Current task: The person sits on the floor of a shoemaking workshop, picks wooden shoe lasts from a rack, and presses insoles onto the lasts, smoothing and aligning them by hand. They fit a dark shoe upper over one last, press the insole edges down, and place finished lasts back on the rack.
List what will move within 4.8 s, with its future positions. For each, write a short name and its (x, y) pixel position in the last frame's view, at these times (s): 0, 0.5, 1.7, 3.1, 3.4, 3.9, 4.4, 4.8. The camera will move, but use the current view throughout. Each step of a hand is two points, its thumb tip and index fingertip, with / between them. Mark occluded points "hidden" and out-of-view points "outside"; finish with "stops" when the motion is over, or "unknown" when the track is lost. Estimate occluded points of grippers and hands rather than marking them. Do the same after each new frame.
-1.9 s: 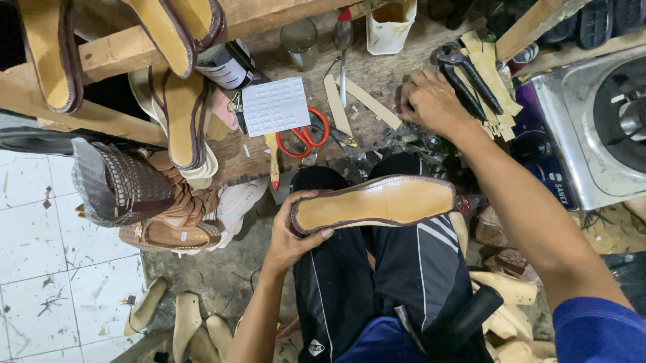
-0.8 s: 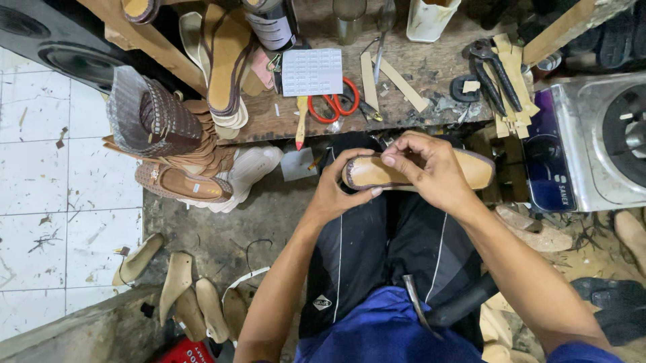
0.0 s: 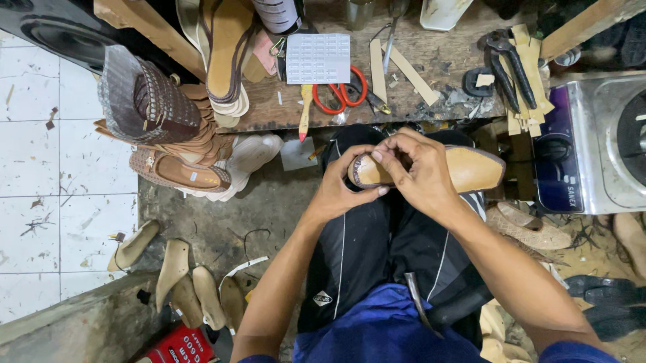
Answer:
wooden shoe last: (434, 171) (436, 167) (417, 180) (432, 171) (428, 168) (424, 174) (466, 219) (432, 238)
tan insole with brown edging: (434, 168) (437, 168) (421, 170) (433, 165) (429, 162) (428, 161) (470, 118) (433, 153)
cobbler's hammer with black handle: (454, 306) (454, 306) (468, 190) (418, 177) (423, 177) (460, 310) (497, 309) (497, 309)
left hand: (384, 191)/(376, 150) (379, 188)/(372, 149) (384, 190)/(378, 152) (382, 186)/(373, 149) (381, 184)/(372, 146) (389, 191)/(414, 135) (487, 257)/(502, 175) (450, 278)/(471, 188)
right hand: (379, 153)/(383, 151) (370, 159)/(375, 154) (431, 201)/(434, 188) (411, 193)/(417, 169) (407, 193)/(414, 167) (473, 293)/(472, 284) (428, 290)/(497, 260) (401, 282)/(461, 279)

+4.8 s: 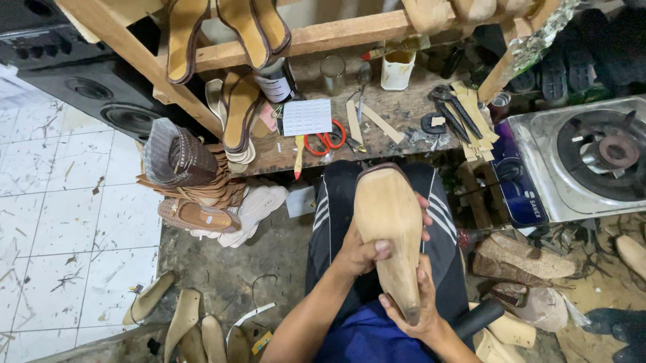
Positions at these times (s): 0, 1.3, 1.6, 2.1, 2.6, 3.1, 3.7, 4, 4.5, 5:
wooden shoe last: (392, 234) (376, 171) (370, 64) hidden hidden hidden hidden hidden hidden hidden
tan insole with brown edging: (382, 167) (384, 105) (418, 18) hidden hidden hidden hidden hidden hidden hidden
wooden shoe last: (428, 14) (428, 14) (428, 14) (428, 14) (428, 14) outside (420, 195) (398, 200) (373, 205) (371, 212)
left hand: (389, 244)/(408, 186) (384, 206)/(339, 155) (372, 134)/(324, 61) unknown
right hand: (385, 293)/(422, 269) (392, 262)/(400, 206) (400, 230)/(428, 178) (399, 235)/(399, 219) (394, 235)/(391, 222) (400, 237)/(397, 225) (413, 225)/(417, 196) (414, 240)/(418, 191) (405, 224)/(399, 193) (390, 231)/(391, 202)

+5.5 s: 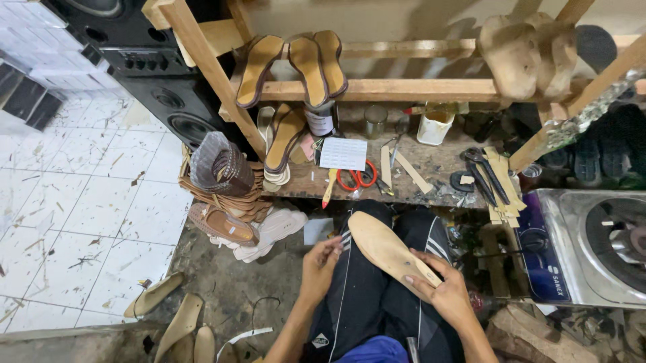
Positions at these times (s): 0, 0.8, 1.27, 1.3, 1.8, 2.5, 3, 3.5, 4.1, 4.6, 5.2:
wooden shoe last: (392, 254) (398, 239) (399, 226) (400, 234) (400, 234) (400, 234) (402, 251) (408, 246) (403, 253) (391, 239) (383, 232)
tan insole with brown edging: (257, 71) (264, 63) (306, 98) (319, 110) (387, 180) (406, 196) (344, 247) (375, 219) (375, 227) hidden hidden
tan insole with brown edging: hidden hidden (303, 99) (315, 110) (357, 175) (267, 99) stops
left hand: (337, 249)/(339, 237) (271, 82)/(244, 67) (301, 118)/(290, 97) (313, 136)/(301, 111) (355, 207)/(348, 168) (363, 172)/(337, 131) (318, 223)/(336, 204) (383, 232)/(392, 205) (399, 252)/(404, 215) (368, 216)/(395, 210) (357, 206)/(384, 202)
right hand: (409, 281)/(414, 253) (411, 281)/(418, 256) (406, 264)/(416, 226) (402, 258)/(413, 220) (413, 220)/(401, 201) (395, 255)/(410, 216) (416, 291)/(422, 260) (412, 307)/(433, 278) (404, 321)/(428, 292) (398, 326)/(424, 277) (398, 311)/(409, 279)

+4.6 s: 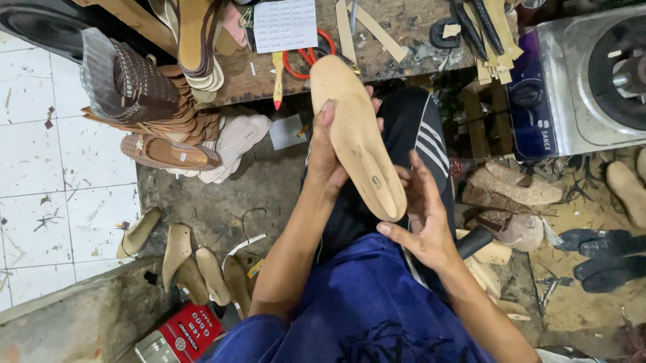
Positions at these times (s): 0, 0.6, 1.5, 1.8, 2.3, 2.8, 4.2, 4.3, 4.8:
wooden shoe last: (356, 136) (346, 126) (362, 160) (360, 159) (405, 148) (419, 109) (360, 78) (355, 72) (361, 67)
tan insole with brown edging: hidden hidden (338, 103) (336, 98) (336, 102) (385, 109) (378, 109) (377, 108) (380, 112)
left hand: (328, 102)/(363, 85) (313, 91)/(348, 78) (308, 127)/(355, 99) (311, 128)/(358, 99) (346, 158)/(362, 102) (400, 127)/(441, 106) (344, 135)/(336, 96) stops
right hand: (381, 222)/(406, 163) (380, 202)/(389, 165) (393, 239)/(392, 191) (396, 236)/(391, 189) (405, 225)/(379, 192) (437, 151)/(461, 116) (412, 154)/(372, 111) (414, 142)/(391, 100) (456, 89)/(454, 80)

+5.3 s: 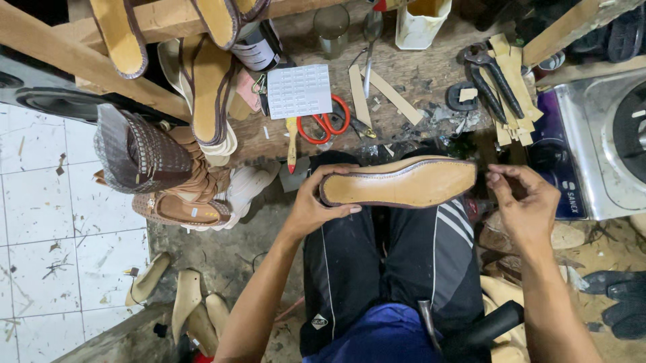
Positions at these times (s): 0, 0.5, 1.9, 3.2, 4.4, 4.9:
wooden shoe last: (398, 173) (394, 177) (356, 203) (345, 208) (430, 176) (496, 200)
tan insole with brown edging: (398, 186) (392, 189) (357, 217) (343, 220) (433, 185) (501, 211)
left hand: (355, 211)/(346, 172) (351, 217)/(341, 177) (320, 235)/(305, 195) (309, 234)/(291, 192) (389, 210)/(377, 169) (466, 229)/(463, 182)
right hand: (495, 176)/(494, 170) (488, 192)/(487, 182) (420, 185)/(422, 180) (436, 237)/(442, 231) (542, 195)/(539, 188) (481, 231)/(480, 229)

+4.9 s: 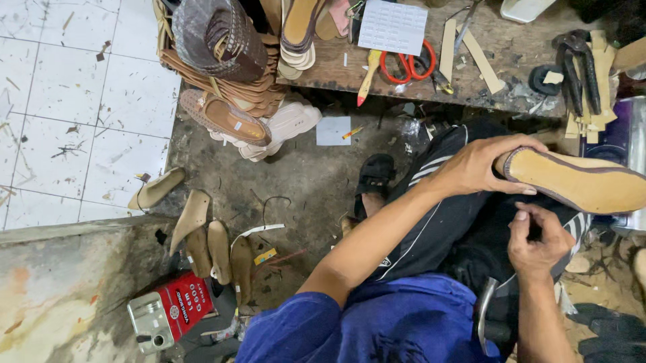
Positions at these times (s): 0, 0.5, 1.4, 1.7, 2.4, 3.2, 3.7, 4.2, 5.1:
wooden shoe last: (573, 169) (595, 187) (599, 187) (600, 186) (573, 164) (447, 125) (454, 132) (434, 135) (435, 137)
tan insole with brown edging: (575, 182) (597, 200) (601, 199) (602, 199) (573, 175) (446, 133) (452, 141) (433, 144) (434, 145)
black metal pincers: (579, 71) (579, 71) (579, 71) (579, 71) (579, 71) (579, 71) (579, 71) (585, 73) (594, 109)
left hand: (530, 194)/(543, 148) (553, 210)/(570, 168) (553, 211)/(571, 168) (552, 210)/(571, 167) (521, 186)/(534, 140) (402, 152)/(397, 112) (410, 156)/(409, 116) (393, 157)/(391, 118) (393, 159)/(390, 120)
right hand: (529, 211)/(527, 209) (539, 211)/(538, 219) (538, 208)/(532, 223) (537, 208)/(532, 218) (530, 204)/(526, 200) (442, 193)/(440, 183) (528, 199)/(522, 191) (573, 103)/(591, 84) (574, 129)/(594, 121)

